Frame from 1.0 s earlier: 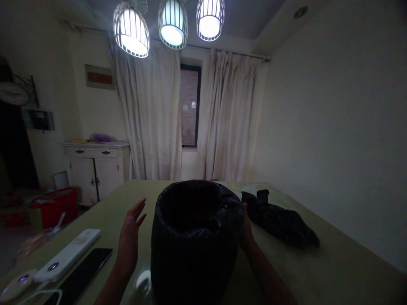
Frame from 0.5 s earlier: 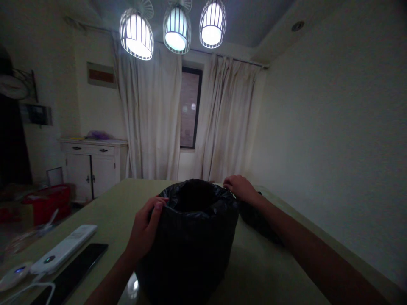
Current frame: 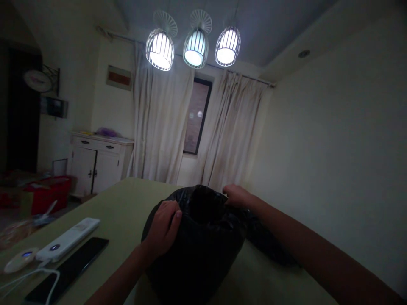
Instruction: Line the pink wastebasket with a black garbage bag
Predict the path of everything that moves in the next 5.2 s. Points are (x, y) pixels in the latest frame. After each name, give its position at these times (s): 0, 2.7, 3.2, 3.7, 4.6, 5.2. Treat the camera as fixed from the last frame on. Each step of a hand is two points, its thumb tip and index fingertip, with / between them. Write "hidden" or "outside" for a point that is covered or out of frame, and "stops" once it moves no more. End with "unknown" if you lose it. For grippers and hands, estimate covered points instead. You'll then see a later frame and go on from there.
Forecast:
open black garbage bag: (194, 237) (147, 206) (143, 202) (141, 200) stops
black garbage bag with knotted ends: (270, 243) hidden hidden (270, 212) (209, 198) (201, 207)
left hand: (179, 209)/(180, 219) (139, 212)/(144, 204) (144, 218)/(158, 208) (156, 212)/(155, 204) (207, 220)/(199, 226) (202, 207)/(202, 212)

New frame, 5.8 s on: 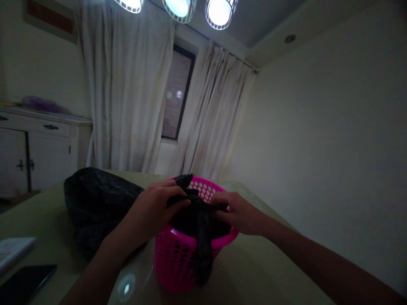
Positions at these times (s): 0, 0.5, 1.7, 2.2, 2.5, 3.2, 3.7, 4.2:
black garbage bag with knotted ends: (197, 219) (195, 217) (200, 212) (193, 212) (190, 214) (178, 227) (184, 220) (195, 236)
left hand: (188, 201)/(187, 203) (199, 206)/(191, 199) (179, 187)/(182, 184) (176, 184)/(171, 183) (163, 169)/(162, 169) (154, 169)/(150, 175) (177, 179)/(170, 177) (173, 177)/(174, 178)
right hand: (213, 216)/(211, 215) (204, 220)/(200, 212) (222, 203)/(221, 208) (221, 217)/(218, 216) (226, 243)/(225, 235) outside/(219, 297) (191, 281)/(172, 271) (241, 257)/(237, 247)

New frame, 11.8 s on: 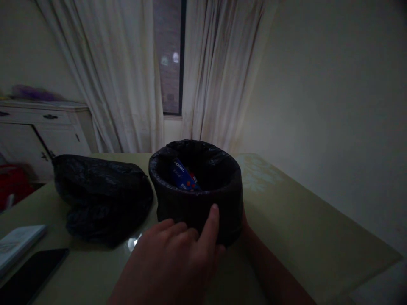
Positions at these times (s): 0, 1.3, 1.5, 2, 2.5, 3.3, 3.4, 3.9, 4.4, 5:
black garbage bag with knotted ends: (197, 193) (194, 188) (194, 186) (196, 182) (192, 195) (194, 199) (200, 203) (204, 224) (197, 183) (210, 183)
left hand: (206, 247)/(216, 214) (201, 224)/(199, 202) (199, 219)/(195, 194) (187, 208)/(188, 185) (176, 225)/(180, 232) (216, 254)/(197, 247) (224, 276)/(197, 264) (245, 303)/(211, 284) outside/(197, 293) (103, 184)/(120, 176)

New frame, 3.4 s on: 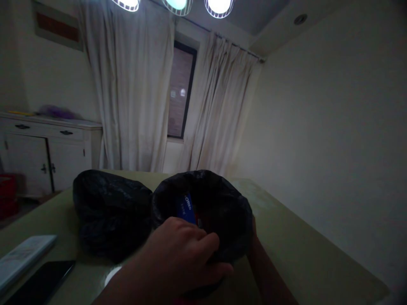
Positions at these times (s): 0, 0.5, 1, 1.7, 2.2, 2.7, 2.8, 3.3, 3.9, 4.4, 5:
black garbage bag with knotted ends: (203, 216) (211, 225) (215, 189) (215, 197) (198, 202) (186, 212) (188, 211) (194, 198) (190, 207) (179, 211) (190, 224)
left hand: (224, 266)/(205, 258) (239, 274)/(215, 269) (213, 265)/(209, 265) (157, 190)/(165, 186) (146, 217)/(134, 186) (181, 205)/(188, 183) (163, 182)/(180, 194) (165, 173)/(166, 179) (177, 176)/(172, 163) (173, 175)/(179, 178) (183, 208)/(205, 183)
right hand: (241, 201)/(230, 194) (230, 210)/(215, 188) (266, 126)/(238, 114) (281, 145)/(279, 137) (236, 193)/(226, 144) (175, 212)/(167, 210) (191, 212)/(187, 191) (257, 168)/(238, 140) (180, 168)/(183, 173) (162, 207)/(162, 201) (168, 201)/(169, 194)

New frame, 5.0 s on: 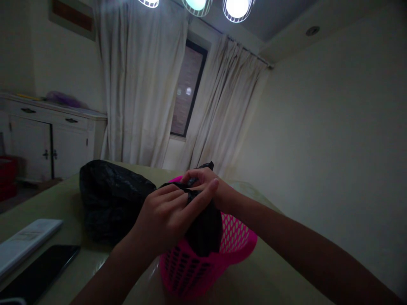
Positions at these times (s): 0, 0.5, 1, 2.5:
left hand: (197, 204)/(222, 183) (186, 199)/(205, 180) (186, 194)/(200, 184) (191, 175)/(196, 180)
right hand: (179, 197)/(179, 191) (190, 201)/(185, 201) (189, 196)/(185, 198) (200, 188)/(191, 191)

